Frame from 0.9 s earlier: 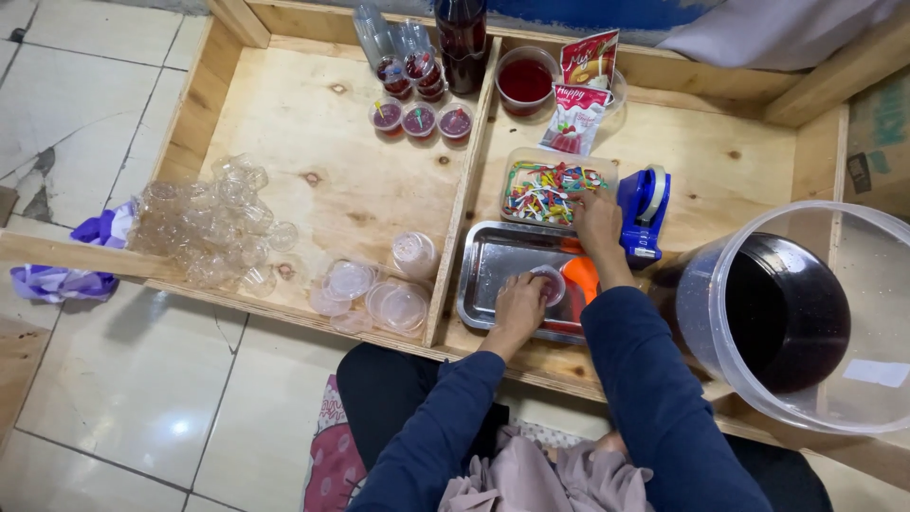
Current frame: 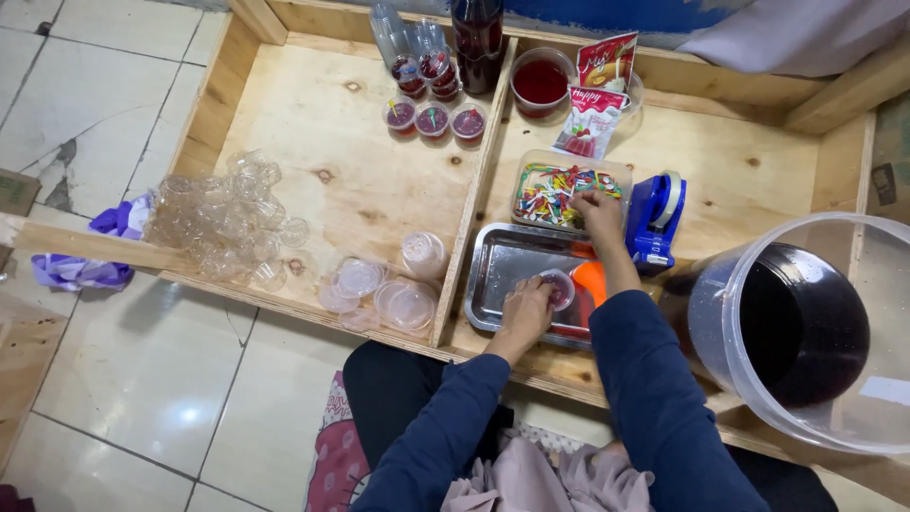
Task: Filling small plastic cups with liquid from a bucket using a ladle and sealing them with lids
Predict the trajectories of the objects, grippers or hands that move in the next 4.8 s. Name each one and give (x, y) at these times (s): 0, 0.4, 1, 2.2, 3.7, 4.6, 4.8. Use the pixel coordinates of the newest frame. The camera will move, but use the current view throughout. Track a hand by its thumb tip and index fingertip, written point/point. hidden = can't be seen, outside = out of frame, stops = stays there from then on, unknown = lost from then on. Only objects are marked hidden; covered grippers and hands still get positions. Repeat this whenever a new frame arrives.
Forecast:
tiny white plastic spoon: (574, 199) (583, 244) (567, 284) (560, 296) (559, 291) stops
right hand: (567, 201)/(571, 196) (593, 237)/(596, 235) (578, 284)/(572, 278) (566, 294)/(563, 290) (566, 283)/(566, 278) (565, 291)/(572, 275) (563, 295)/(574, 279)

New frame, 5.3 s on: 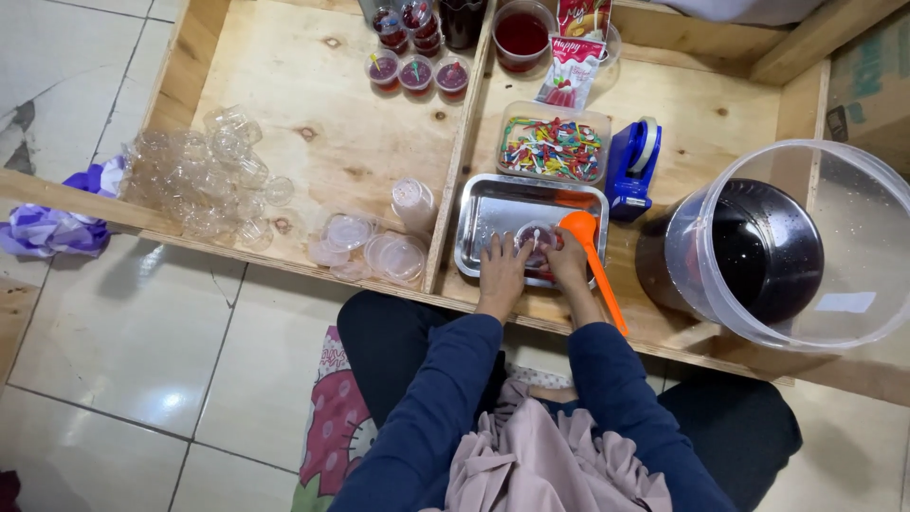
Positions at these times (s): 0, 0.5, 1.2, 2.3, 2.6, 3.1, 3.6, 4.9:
lidded cup of red liquid: (536, 243) (534, 250) (499, 159) (422, 109) (429, 104) (436, 103) (435, 96) (432, 114)
tiny white plastic spoon: (536, 236) (534, 243) (496, 153) (421, 104) (428, 101) (435, 100) (435, 93) (432, 110)
left hand: (519, 261)/(531, 242) (519, 265)/(518, 239) (484, 167)/(476, 157) (411, 121)/(408, 113) (418, 118)/(417, 110) (424, 117)/(421, 109) (380, 149)/(381, 140) (455, 227)/(463, 220)
right hand: (542, 245)/(552, 230) (540, 246)/(554, 237) (512, 156)/(516, 138) (459, 136)/(429, 111) (449, 127)/(436, 108) (449, 125)/(440, 113) (460, 143)/(439, 109) (471, 227)/(489, 153)

